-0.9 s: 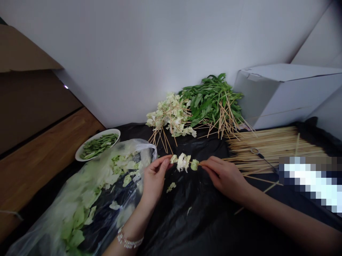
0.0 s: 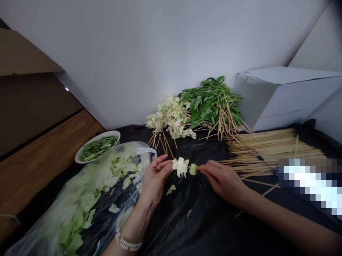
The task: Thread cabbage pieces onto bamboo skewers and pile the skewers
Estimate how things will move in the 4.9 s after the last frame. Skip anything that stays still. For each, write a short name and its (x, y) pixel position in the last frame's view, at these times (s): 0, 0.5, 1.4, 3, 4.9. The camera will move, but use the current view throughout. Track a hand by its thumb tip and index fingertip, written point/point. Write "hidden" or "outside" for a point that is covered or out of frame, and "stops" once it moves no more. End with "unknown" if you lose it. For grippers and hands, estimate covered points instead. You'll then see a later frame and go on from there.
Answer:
bamboo skewer loaded with cabbage: (191, 169) (191, 169) (257, 80) (164, 102) hidden
small pale cabbage piece: (175, 164) (177, 165) (251, 53) hidden hidden
left hand: (174, 164)/(167, 156) (175, 165)/(169, 154) outside/(228, 247) (221, 241)/(229, 237) (223, 242)/(231, 234)
right hand: (204, 171)/(197, 172) (203, 172)/(196, 174) (261, 112)/(256, 114) (163, 116)/(160, 112) unknown

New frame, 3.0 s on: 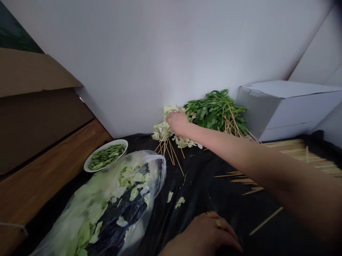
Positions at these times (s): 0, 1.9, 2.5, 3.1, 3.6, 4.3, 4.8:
bamboo skewer loaded with cabbage: (174, 114) hidden (172, 127) stops
bamboo skewer: hidden hidden hidden hidden (252, 159) (212, 180) (213, 184)
bamboo skewer: hidden hidden hidden hidden (252, 161) (209, 182) (211, 186)
left hand: outside outside/(249, 255) outside/(250, 253) outside/(247, 251) outside outside outside

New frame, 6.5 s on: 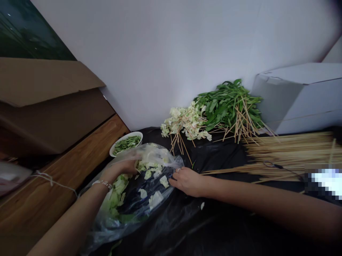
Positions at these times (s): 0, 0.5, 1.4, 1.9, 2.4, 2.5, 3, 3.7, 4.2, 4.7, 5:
bamboo skewer: (218, 171) (218, 171) (218, 171) (218, 171) (218, 171) (218, 171) (218, 171) (210, 160) (219, 164) (215, 151) (212, 152)
clear plastic bag of cabbage: (134, 192) (132, 193) (130, 184) stops
handful of cabbage leaves: (130, 171) (124, 171) (142, 179) (208, 197) (212, 214) stops
light green cabbage piece: hidden hidden hidden hidden (216, 179) (216, 179) (216, 179) (216, 179) (218, 178) (198, 151) (189, 147)
left hand: (136, 173)/(142, 162) (131, 165)/(132, 156) (136, 183)/(150, 170) (204, 218)/(223, 201) (202, 157)/(212, 150) (204, 136)/(211, 130) (206, 163)/(204, 165) (198, 162)/(202, 163) (214, 184)/(217, 179) (195, 155)/(196, 155) (187, 152)/(186, 150)
right hand: (177, 186)/(173, 184) (177, 185)/(173, 183) (197, 162)/(186, 160) (218, 160)/(208, 161) (208, 161)/(200, 163) (204, 162)/(196, 165) (223, 164)/(220, 168) (217, 165)/(214, 161) (227, 164)/(216, 156) (230, 155)/(219, 148) (227, 156)/(218, 151)

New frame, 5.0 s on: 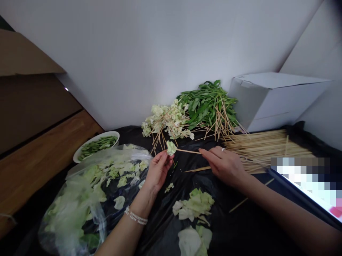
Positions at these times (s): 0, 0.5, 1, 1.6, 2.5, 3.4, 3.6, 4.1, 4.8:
light green cabbage piece: (171, 148) (171, 148) (173, 149) (185, 151) (188, 146) (187, 149) (186, 151) (185, 154) (187, 151)
left hand: (169, 154)/(169, 152) (169, 154)/(168, 153) (174, 157)/(171, 156) (187, 164)/(186, 162) (190, 172)/(193, 177) (173, 158)/(170, 150) (169, 154)/(165, 154) (172, 155)/(169, 154) (175, 157)/(173, 153)

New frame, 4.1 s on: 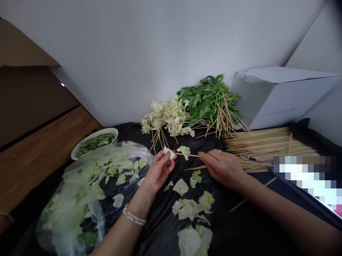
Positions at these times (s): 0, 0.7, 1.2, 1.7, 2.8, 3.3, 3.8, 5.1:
light green cabbage piece: (184, 151) (187, 149) (189, 146) (185, 152) (186, 152) (186, 153) (189, 147) (186, 151)
whitish cabbage piece: (169, 153) (175, 155) (172, 151) (170, 154) (171, 150) (177, 154) (185, 149) (182, 154)
pale green cabbage piece: (181, 187) (181, 187) (181, 187) (181, 187) (181, 187) (181, 187) (181, 187) (174, 153)
left hand: (171, 153)/(168, 151) (174, 155)/(173, 150) (177, 157)/(176, 155) (174, 155)/(173, 156) (174, 154)/(168, 153) (179, 158)/(176, 158) (184, 168)/(179, 172) (176, 155)/(173, 152)

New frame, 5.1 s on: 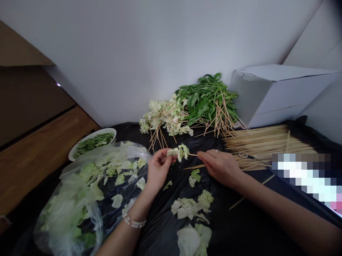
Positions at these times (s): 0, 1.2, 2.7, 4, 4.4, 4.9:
bamboo skewer: (193, 155) (196, 148) (196, 148) (192, 155) stops
light green cabbage piece: (185, 151) (188, 144) (188, 144) (185, 150) stops
whitish cabbage piece: (181, 153) (184, 146) (184, 145) (180, 153) stops
pale green cabbage piece: (173, 153) (181, 146) (181, 146) (176, 152) stops
small green cabbage piece: (194, 178) (194, 178) (183, 166) (170, 150) (173, 151) (175, 152)
left hand: (175, 154)/(172, 151) (188, 167)/(183, 167) (188, 169)/(183, 166) (172, 154)/(168, 150) (174, 155)/(172, 149) (176, 156)/(174, 150)
right hand: (203, 158)/(199, 157) (204, 153)/(201, 151) (205, 152)/(201, 149) (204, 158)/(199, 157) stops

